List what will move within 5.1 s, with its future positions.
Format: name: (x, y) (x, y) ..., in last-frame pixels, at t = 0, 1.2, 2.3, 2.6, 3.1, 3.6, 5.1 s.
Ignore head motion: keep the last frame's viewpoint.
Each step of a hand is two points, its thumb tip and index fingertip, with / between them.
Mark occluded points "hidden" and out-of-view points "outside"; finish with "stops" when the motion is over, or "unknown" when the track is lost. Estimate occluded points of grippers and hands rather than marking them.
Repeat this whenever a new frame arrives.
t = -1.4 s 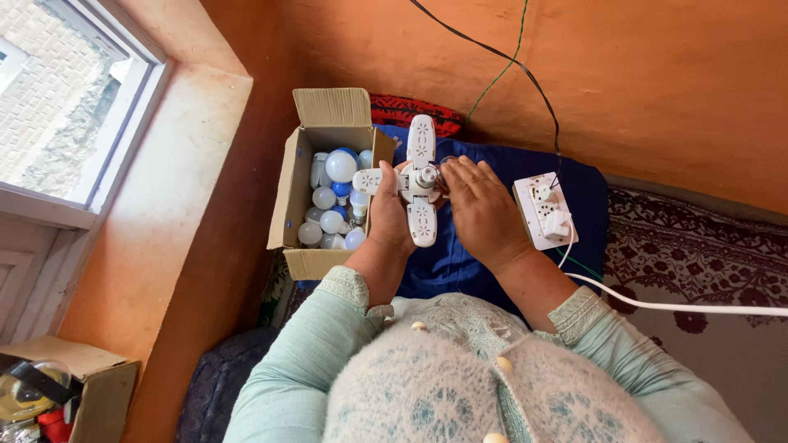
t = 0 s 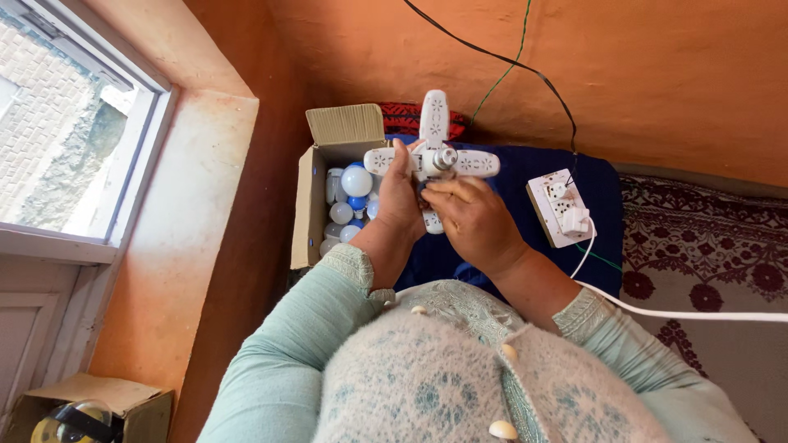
white four-blade LED bulb: (432, 161) (425, 159) (441, 171) (453, 186) (463, 202) (452, 189) (440, 186)
dark blue and red rag: (425, 191) (432, 182) (474, 166) (466, 162) (469, 156) (462, 168) (466, 182)
left hand: (390, 140)/(427, 137) (383, 139)/(425, 136) (410, 141)/(444, 146) (441, 161)/(457, 165) (466, 178)/(475, 177) (449, 167)/(461, 166) (430, 161)/(456, 162)
right hand: (437, 207)/(425, 192) (441, 195)/(435, 181) (476, 176)/(478, 166) (473, 181)/(469, 168) (471, 184)/(469, 167) (471, 189)/(469, 175) (448, 183)/(451, 174)

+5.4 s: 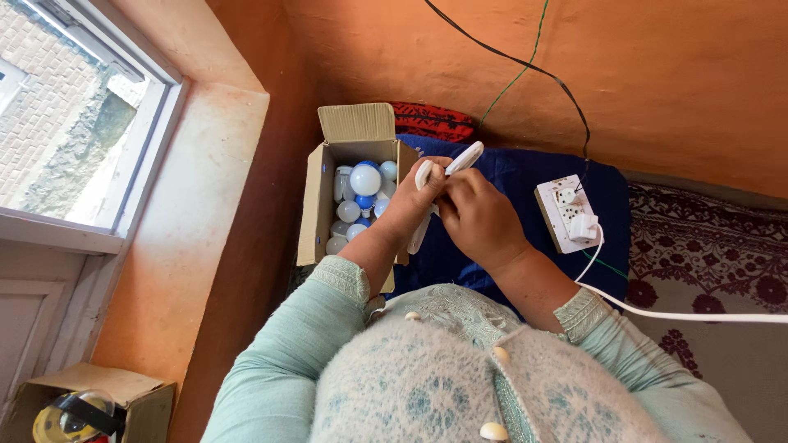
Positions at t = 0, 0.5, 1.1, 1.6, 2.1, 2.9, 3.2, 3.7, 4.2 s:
white four-blade LED bulb: (440, 181) (447, 188) (473, 162) (467, 169) (448, 163) (454, 181) (445, 170) (450, 177) (450, 180)
dark blue and red rag: (466, 196) (469, 212) (496, 172) (490, 164) (483, 155) (486, 172) (475, 162) (477, 174) (522, 142)
left hand: (441, 166)/(452, 163) (456, 177)/(454, 158) (467, 211)/(461, 149) (464, 180)/(466, 150) (430, 146)/(456, 163) (439, 164)/(464, 185) (425, 155)/(456, 175) (433, 160)/(457, 180) (440, 165)/(453, 183)
right hand: (438, 199)/(444, 185) (464, 185)/(442, 199) (480, 174)/(494, 167) (488, 170)/(476, 175) (475, 189)/(488, 179) (478, 174)/(491, 172) (470, 189)/(479, 164) (474, 187)/(485, 176) (536, 151)/(523, 134)

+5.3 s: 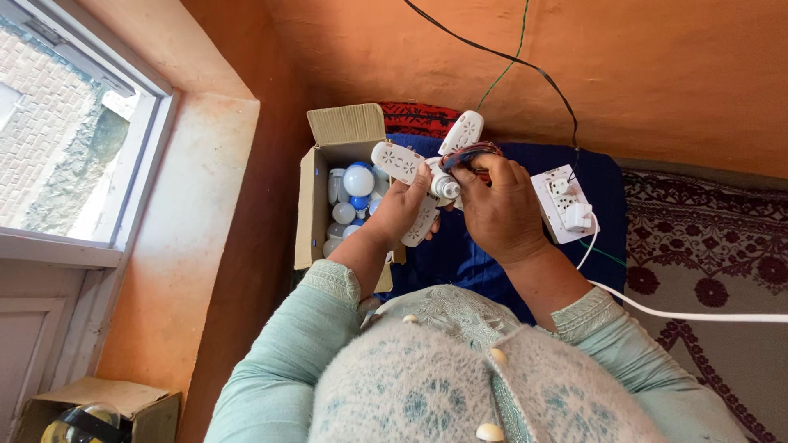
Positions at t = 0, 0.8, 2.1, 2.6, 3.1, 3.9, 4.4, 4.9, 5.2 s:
white four-blade LED bulb: (438, 180) (417, 162) (424, 171) (430, 173) (446, 190) (449, 193) (441, 186) stops
dark blue and red rag: (469, 155) (449, 158) (464, 155) (502, 146) (492, 128) (468, 152) (469, 155) (469, 154) (490, 134)
left hand: (424, 168)/(443, 184) (393, 153)/(426, 167) (406, 160)/(435, 174) (417, 162)/(434, 177) (445, 184)/(453, 181) (449, 195)/(451, 177) (424, 168)/(445, 195) (424, 168)/(446, 194) (427, 171)/(441, 185)
right hand: (457, 183)/(452, 165) (437, 192)/(436, 171) (450, 192)/(448, 177) (491, 167)/(495, 153) (478, 147)/(488, 139) (458, 180)/(464, 168) (462, 183)/(466, 171) (459, 182)/(464, 172) (480, 156)/(491, 145)

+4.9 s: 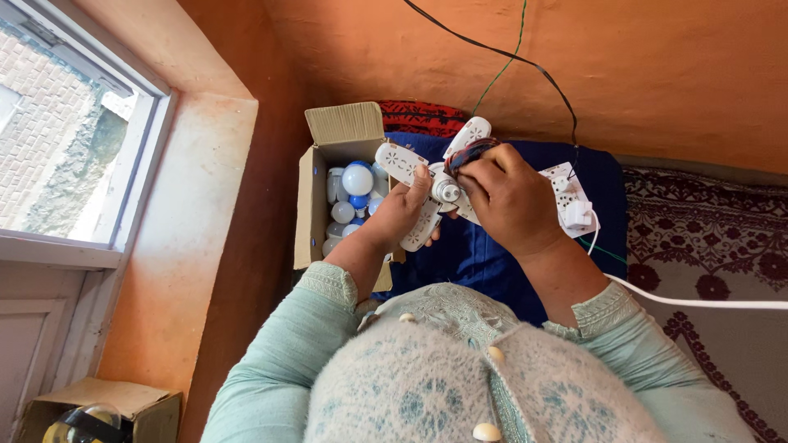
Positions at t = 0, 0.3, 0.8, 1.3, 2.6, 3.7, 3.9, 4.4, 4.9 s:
white four-blade LED bulb: (441, 185) (445, 180) (445, 178) (451, 168) (448, 171) (455, 204) (443, 204) (429, 196) (429, 200)
dark blue and red rag: (469, 153) (490, 133) (470, 164) hidden (464, 186) (476, 245) (485, 239) (460, 194) (462, 190)
left hand: (424, 167)/(446, 193) (427, 170)/(441, 184) (438, 180)/(447, 165) (450, 184)/(446, 164) (456, 194)/(445, 149) (455, 213)/(454, 178) (423, 203)/(437, 175) (396, 193)/(436, 186) (397, 197)/(433, 191)
right hand: (459, 181)/(464, 171) (480, 155)/(491, 144) (459, 175)/(468, 171) (440, 193)/(461, 181) (446, 196)/(470, 173) (469, 205)/(454, 226) (476, 200)/(455, 220) (462, 215)/(469, 208) (453, 224)/(457, 206)

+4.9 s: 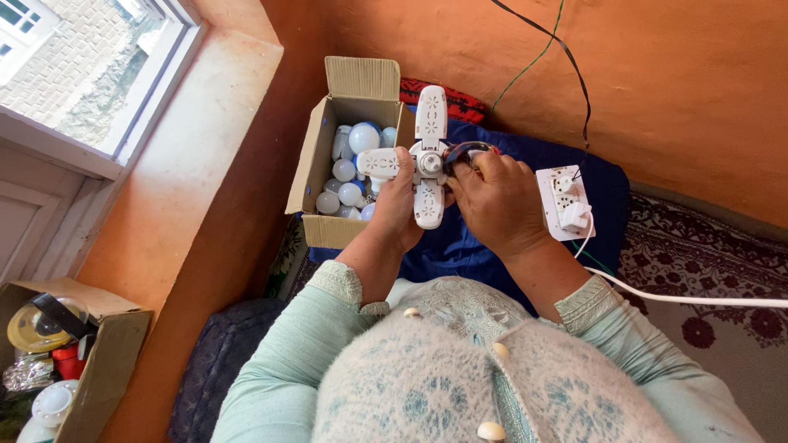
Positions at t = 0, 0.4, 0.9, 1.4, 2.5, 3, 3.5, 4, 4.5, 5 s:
white four-blade LED bulb: (428, 161) (434, 168) (411, 156) (423, 161) (432, 165) (430, 164) (447, 170) (468, 177) (460, 211) (444, 167)
dark blue and red rag: (464, 151) (464, 144) (478, 144) (485, 140) (471, 152) (467, 170) (497, 170) (510, 160) (524, 149) (486, 189)
left hand: (398, 151)/(435, 154) (415, 156)/(440, 166) (386, 148)/(416, 153) (399, 149)/(427, 153) (410, 151)/(433, 155) (405, 148)/(434, 165) (436, 159)/(453, 163) (445, 193)/(462, 154) (458, 197)/(476, 188) (429, 153)/(449, 149)
right hand: (448, 185)/(455, 166) (454, 165)/(460, 155) (470, 160)/(479, 163) (470, 165)/(477, 159) (478, 152)/(471, 146) (447, 189)/(469, 160) (474, 164)/(488, 181) (510, 149)/(503, 168) (500, 146)/(514, 158) (489, 170)/(480, 182)

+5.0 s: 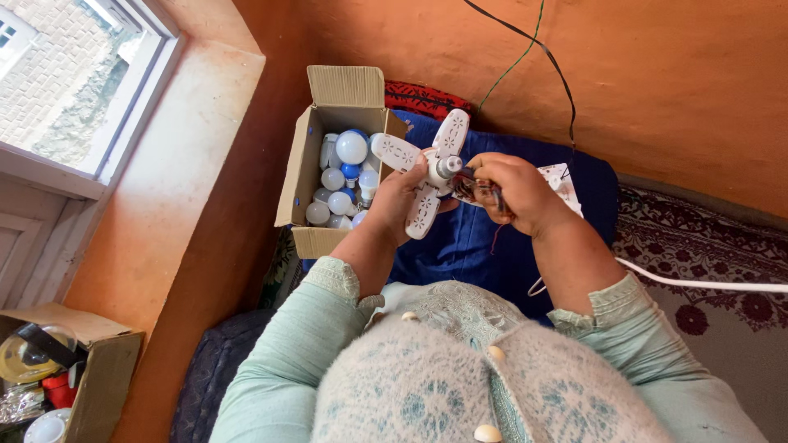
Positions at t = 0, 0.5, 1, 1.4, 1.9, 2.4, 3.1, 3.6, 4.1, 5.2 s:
white four-blade LED bulb: (437, 170) (438, 171) (440, 174) (435, 168) (430, 163) (430, 150) (438, 134) (445, 129) (449, 142) (434, 132)
dark blue and red rag: (480, 191) (480, 184) hidden hidden hidden (459, 136) (454, 141) (459, 135) (471, 131) (461, 151)
left hand: (422, 157)/(442, 152) (421, 158)/(446, 154) (422, 160)/(447, 156) (414, 157)/(436, 152) (408, 147)/(433, 144) (410, 130)/(436, 128) (419, 116)/(446, 116) (428, 108)/(454, 111) (436, 117)/(462, 124) (421, 107)/(447, 112)
right hand: (482, 172)/(474, 184) (460, 177)/(483, 193) (481, 129)/(488, 164) (436, 173)/(448, 147) (452, 180)/(457, 143) (447, 161)/(461, 139) (449, 161)/(450, 146) (450, 153)/(457, 140) (468, 143)/(471, 130) (458, 166)/(462, 150)

